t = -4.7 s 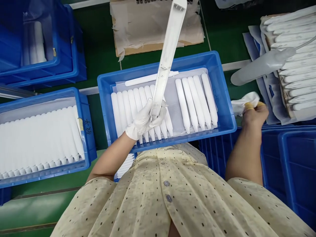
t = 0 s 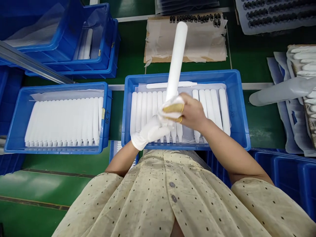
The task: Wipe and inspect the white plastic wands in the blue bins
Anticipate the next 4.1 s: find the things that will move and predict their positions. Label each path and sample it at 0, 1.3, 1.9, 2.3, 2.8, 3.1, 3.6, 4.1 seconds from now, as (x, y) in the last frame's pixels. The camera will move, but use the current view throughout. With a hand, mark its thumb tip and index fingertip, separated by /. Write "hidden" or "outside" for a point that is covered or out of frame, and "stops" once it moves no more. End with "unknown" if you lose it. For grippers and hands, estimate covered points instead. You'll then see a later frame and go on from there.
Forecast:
white wiping cloth: (171, 109) (234, 75) (256, 128) stops
white plastic wand: (175, 71) (198, 90) (199, 96) (192, 114) (187, 116) (168, 113) stops
blue plastic bin of wands: (185, 112) (185, 112) (185, 112) (185, 112) (185, 112) (185, 112) (162, 107) (162, 110)
left hand: (174, 127)/(173, 125) (183, 142)/(172, 146) (196, 139)/(188, 136) (178, 115)/(180, 110) (182, 116)/(185, 106) (186, 129)/(191, 121) (170, 124)/(174, 119) (168, 111)/(172, 113)
right hand: (166, 112)/(164, 105) (245, 56)/(232, 65) (214, 107)/(216, 93) (189, 119)/(189, 106) (186, 119)/(184, 112) (245, 111)/(249, 103) (223, 118)/(224, 111) (174, 85)/(177, 88)

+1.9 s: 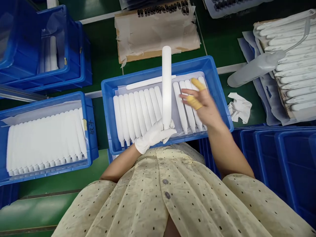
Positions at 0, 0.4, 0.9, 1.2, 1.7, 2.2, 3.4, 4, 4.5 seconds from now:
white plastic wand: (167, 89) (173, 107) (168, 110) (150, 111) (150, 111) (150, 111) hidden hidden hidden
white plastic wand: (180, 107) (180, 107) (180, 107) (180, 107) (180, 107) (180, 107) (118, 84) (117, 73) (121, 99)
white plastic wand: (188, 107) (188, 107) (188, 107) (188, 107) (188, 107) (188, 107) (140, 77) (146, 70) (141, 94)
blue plastic bin of wands: (166, 105) (166, 105) (166, 105) (166, 105) (139, 107) (136, 108) stops
left hand: (178, 131)/(171, 130) (161, 110)/(163, 105) (167, 111)/(168, 100) (173, 123)/(177, 113) (157, 121)/(160, 115) (152, 108)/(156, 109) (99, 60)/(131, 56) (134, 74)/(135, 71) (111, 53)/(112, 55)
right hand: (190, 97)/(190, 82) (173, 112)/(172, 99) (171, 113)/(169, 106) (223, 94)/(225, 86) (204, 105)/(205, 98) (154, 81)/(158, 83) (148, 129)/(139, 119) (143, 118)/(139, 106) (149, 126)/(141, 117)

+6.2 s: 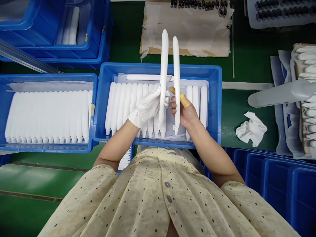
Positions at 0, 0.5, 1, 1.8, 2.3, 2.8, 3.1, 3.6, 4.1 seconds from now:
white plastic wand: (163, 80) (165, 88) (160, 90) (156, 81) (149, 81) (98, 0) (114, 43) (121, 65) (123, 73)
white plastic wand: (177, 84) (178, 86) (181, 78) (172, 82) (174, 79) (156, 86) (154, 93) (154, 106) (177, 102)
left hand: (162, 86)/(171, 80) (165, 89)/(169, 81) (157, 84)/(166, 79) (163, 90)/(168, 82) (159, 89)/(172, 79) (148, 56)/(143, 60) (142, 57)/(145, 66) (134, 65)/(141, 73) (117, 63)/(132, 60)
right hand: (177, 91)/(173, 89) (177, 90)/(172, 87) (180, 92)/(178, 81) (169, 104)/(171, 87) (172, 106)/(172, 90) (163, 113)/(160, 102) (158, 115)/(158, 102) (165, 110)/(153, 103) (174, 109)/(178, 94)

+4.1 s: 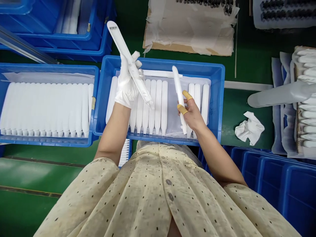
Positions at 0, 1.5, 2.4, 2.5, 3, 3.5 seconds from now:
white plastic wand: (130, 65) (164, 103) (184, 107) (180, 110) (180, 113) (180, 113)
white plastic wand: (180, 99) hidden (173, 111) stops
left hand: (122, 56)/(137, 53) (146, 19)/(180, 68) (179, 100)/(181, 91) (180, 107)/(183, 97) (180, 117)/(180, 112) (199, 87)/(201, 84)
right hand: (176, 106)/(181, 91) (174, 116)/(158, 124) (183, 114)/(187, 105) (180, 117)/(181, 108) (189, 82)/(189, 84) (215, 56)/(194, 66)

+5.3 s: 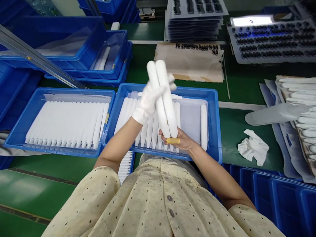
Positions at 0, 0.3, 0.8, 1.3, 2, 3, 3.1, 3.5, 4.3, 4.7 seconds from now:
white plastic wand: (159, 100) (162, 90) (160, 95) (168, 100) (167, 104) (153, 93) (142, 83) (145, 95) (163, 109) (167, 112)
white plastic wand: (167, 99) (174, 91) (181, 96) (179, 98) (178, 105) (171, 103) (165, 107) (178, 115) (185, 125) (184, 127)
left hand: (169, 84)/(166, 75) (177, 102)/(182, 99) (161, 92)/(167, 87) (168, 104)/(171, 99) (162, 99)/(168, 95) (160, 96)/(164, 106) (156, 90)/(159, 96) (155, 90)/(157, 92) (160, 97)/(175, 104) (166, 99)/(178, 106)
right hand: (166, 141)/(162, 131) (170, 127)/(169, 116) (179, 109)/(177, 100) (179, 108)/(174, 104) (172, 112)/(176, 99) (176, 119)/(170, 111) (175, 124)/(167, 117) (182, 126)/(178, 120) (184, 124)/(188, 116) (185, 125)/(186, 119)

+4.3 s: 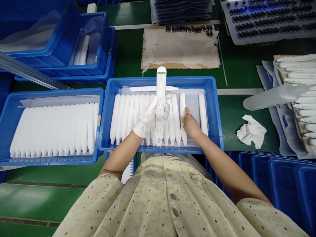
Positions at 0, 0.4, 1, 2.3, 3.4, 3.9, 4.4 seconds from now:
white plastic wand: (160, 106) (166, 109) (176, 115) (192, 120) (189, 120) stops
white plastic wand: (203, 117) (203, 117) (203, 117) (203, 117) (202, 117) (154, 102) (144, 107)
left hand: (155, 92)/(173, 98) (163, 94)/(176, 100) (200, 86)/(186, 90) (188, 118)/(192, 110) (186, 128)/(189, 126) (159, 97)/(163, 101) (149, 98)/(153, 97)
right hand: (183, 117)/(186, 109) (185, 119)/(185, 112) (169, 130)/(165, 133) (192, 125)/(194, 115) (191, 89)/(191, 87) (169, 89)/(167, 87) (165, 99)/(167, 91)

